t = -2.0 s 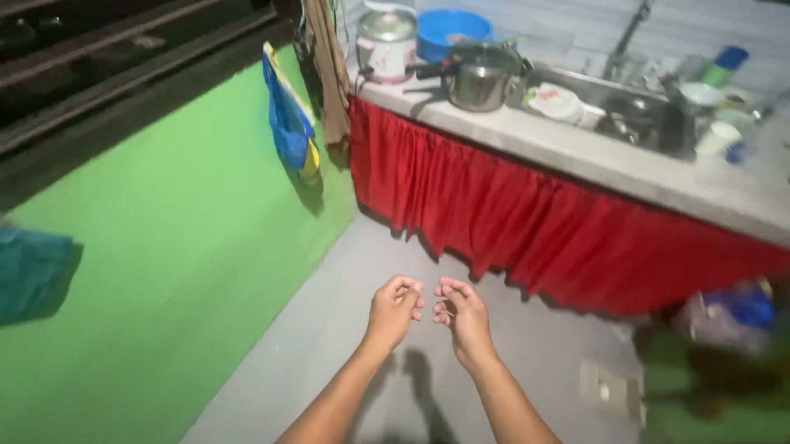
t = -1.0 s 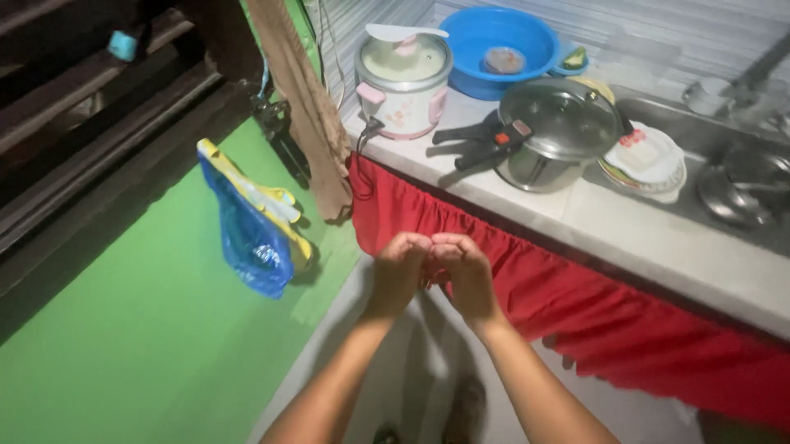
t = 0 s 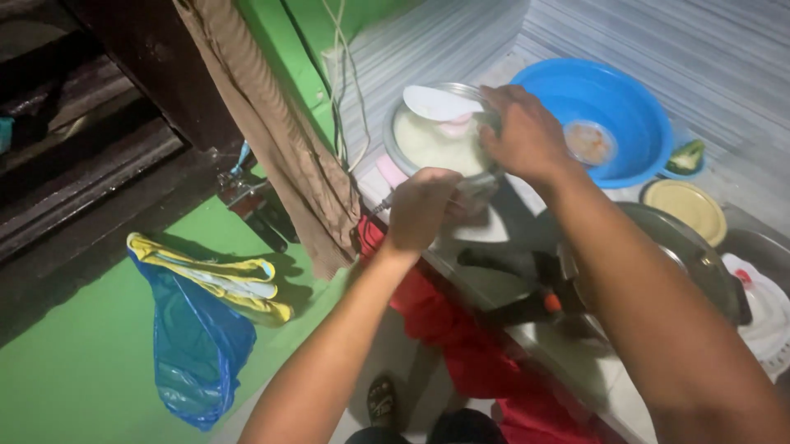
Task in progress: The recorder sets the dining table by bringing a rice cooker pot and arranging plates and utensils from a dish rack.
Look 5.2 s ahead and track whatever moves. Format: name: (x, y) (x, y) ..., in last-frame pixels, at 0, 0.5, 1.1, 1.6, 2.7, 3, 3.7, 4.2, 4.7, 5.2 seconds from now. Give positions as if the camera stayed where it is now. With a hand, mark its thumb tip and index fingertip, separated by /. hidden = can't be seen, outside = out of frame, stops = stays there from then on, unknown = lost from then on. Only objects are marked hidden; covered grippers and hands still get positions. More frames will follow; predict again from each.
metal rice pot with glass lid: (442, 138) (442, 138) (447, 136) (450, 139) (445, 128) (474, 100) (704, 293) outside outside outside
white plastic rice paddle: (447, 105) (433, 122) (404, 105) (419, 111) (404, 107) (421, 66) (655, 249) outside outside outside
left hand: (454, 177)/(459, 182) (447, 155)/(461, 169) (402, 134)/(393, 144) (420, 129)/(408, 124) (381, 109)/(372, 117) (402, 61)/(384, 59) (648, 252)/(625, 217) outside outside outside
right hand: (484, 132)/(486, 89) (453, 163)/(462, 159) (509, 138)/(508, 127) (507, 135)/(510, 126) (510, 122)/(510, 115) (560, 95)/(551, 87) outside outside outside outside

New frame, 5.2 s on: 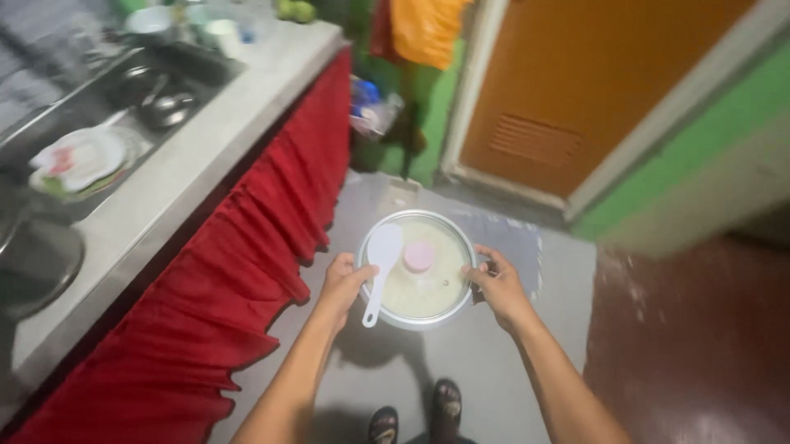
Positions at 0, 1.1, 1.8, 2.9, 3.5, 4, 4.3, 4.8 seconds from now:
metal rice pot with glass lid: (417, 269) (736, 364) outside outside outside outside outside outside
white plastic rice paddle: (381, 264) (701, 332) (750, 256) outside outside outside outside outside
left hand: (375, 268)/(365, 265) (617, 338)/(603, 324) (661, 286)/(647, 274) outside outside outside outside outside
right hand: (464, 270)/(472, 250) (733, 414)/(751, 399) (783, 342)/(781, 327) outside outside outside outside outside

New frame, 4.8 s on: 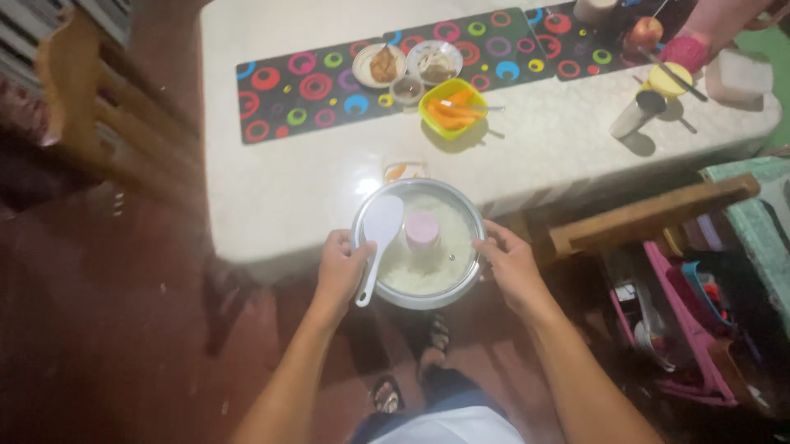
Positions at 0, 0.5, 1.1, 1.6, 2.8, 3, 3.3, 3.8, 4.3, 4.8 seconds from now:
metal rice pot with glass lid: (420, 243) (367, 42) outside outside outside outside stops
white plastic rice paddle: (379, 238) (333, 29) outside outside outside outside stops
small clear square container with fruit scraps: (404, 171) (404, 171) (404, 171) (404, 171) (404, 171) (404, 171) (404, 171) (404, 171) (404, 171) (384, 122)
left hand: (371, 244)/(360, 240) (348, 99)/(339, 100) (395, 9)/(384, 11) (413, 1)/(405, 0) (422, 2)/(416, 1) outside (403, 19)/(405, 16) (388, 67)/(391, 69) (377, 117)/(371, 127) (364, 121)/(360, 127)
right hand: (476, 241)/(476, 223) (440, 93)/(446, 86) (475, 18)/(478, 17) (477, 17)/(481, 18) (484, 28)/(496, 29) (491, 27)/(501, 13) (455, 13)/(451, 7) (468, 79)/(465, 78) (450, 110)/(454, 113) (450, 110)/(451, 110)

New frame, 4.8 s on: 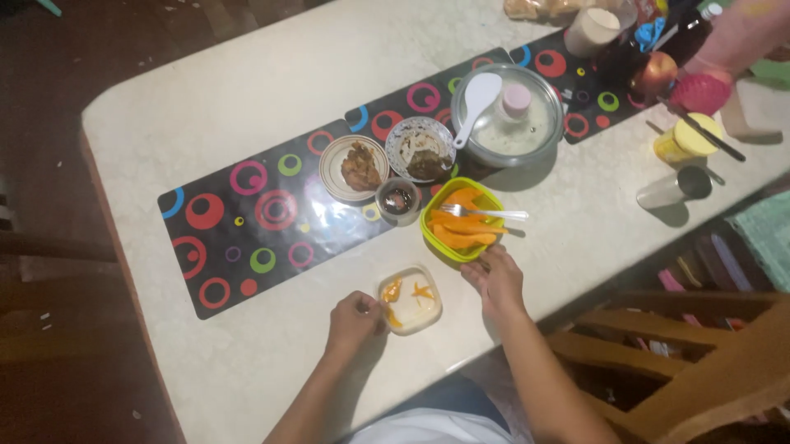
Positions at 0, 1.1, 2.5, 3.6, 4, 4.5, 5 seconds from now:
lime-green bowl of fruit slices with fork: (463, 220) (468, 209) (778, 380) (778, 380) hidden hidden hidden
small clear square container with fruit scraps: (409, 300) (401, 250) outside hidden hidden hidden hidden
left hand: (379, 303)/(375, 310) (381, 251)/(375, 263) outside outside outside outside outside
right hand: (486, 252)/(482, 244) (472, 247)/(476, 245) outside outside outside outside outside

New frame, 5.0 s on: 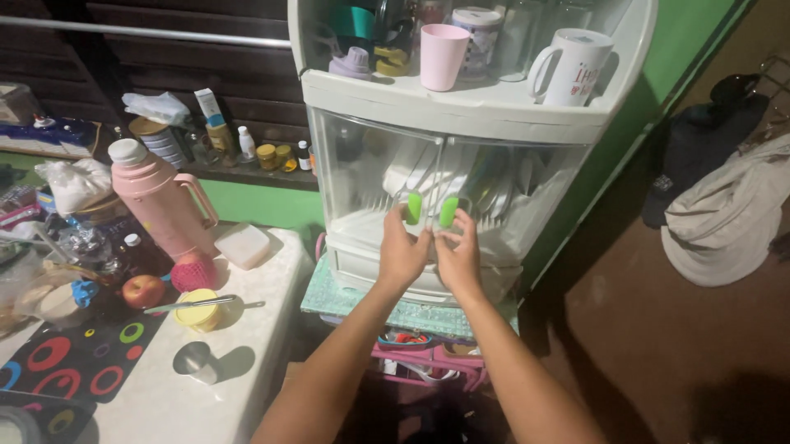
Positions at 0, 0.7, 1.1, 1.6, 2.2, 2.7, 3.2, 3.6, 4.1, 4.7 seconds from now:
clear cabinet door with green handle: (374, 185) (309, 169) (277, 177) (319, 181) stops
clear cabinet door with green handle: (506, 201) (575, 203) (602, 207) (616, 210) stops
white square plate with line pattern: hidden (442, 140) (442, 140) (442, 140) (442, 140) (442, 140) (442, 140) (444, 146) (446, 148) (475, 159)
left hand: (429, 228)/(406, 204) (320, 252)/(302, 232) (280, 256)/(256, 252) (426, 267)/(419, 252) (436, 244)/(429, 240) (427, 215)/(423, 205) (417, 213)/(415, 204) (413, 208)/(409, 201) (418, 205)/(415, 197) (440, 224)/(436, 214)
right hand: (436, 234)/(455, 209) (528, 286)/(564, 272) (590, 292)/(620, 277) (489, 244)/(478, 236) (454, 274)/(440, 265) (453, 201)/(452, 195) (427, 179)/(429, 178) (437, 171)/(433, 182) (449, 178)/(452, 182) (472, 219)/(473, 221)

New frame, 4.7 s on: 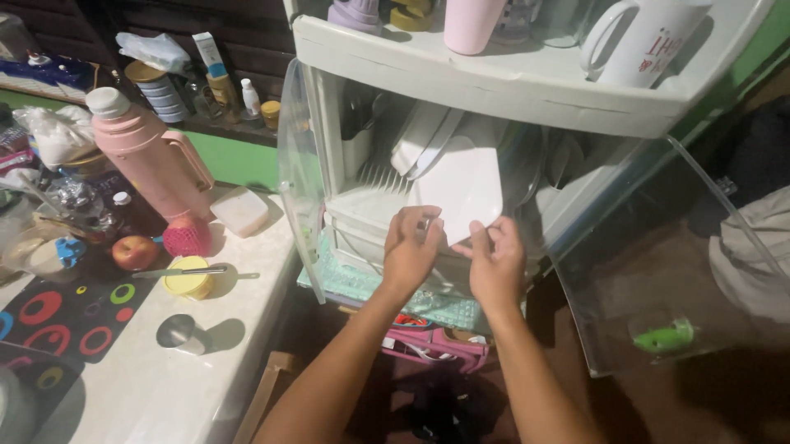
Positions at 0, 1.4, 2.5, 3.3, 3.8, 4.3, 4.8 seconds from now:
white square plate with line pattern: (459, 187) (415, 280) (406, 272) (395, 266) (390, 318) (385, 328) (390, 336)
white round divided plate: (455, 148) (455, 148) (453, 161) (432, 229) (405, 253) (401, 262) (405, 266)
left hand: (438, 224)/(435, 212) (367, 279)/(384, 271) (361, 279)/(373, 276) (363, 262)/(376, 260) (347, 263)/(381, 262) (366, 274)/(377, 268) (376, 283)/(379, 270)
right hand: (474, 222)/(475, 223) (466, 194)/(482, 173) (446, 169)/(460, 162) (478, 274)/(481, 249) (436, 307)/(416, 283) (432, 330)/(404, 302) (439, 255)/(435, 240)

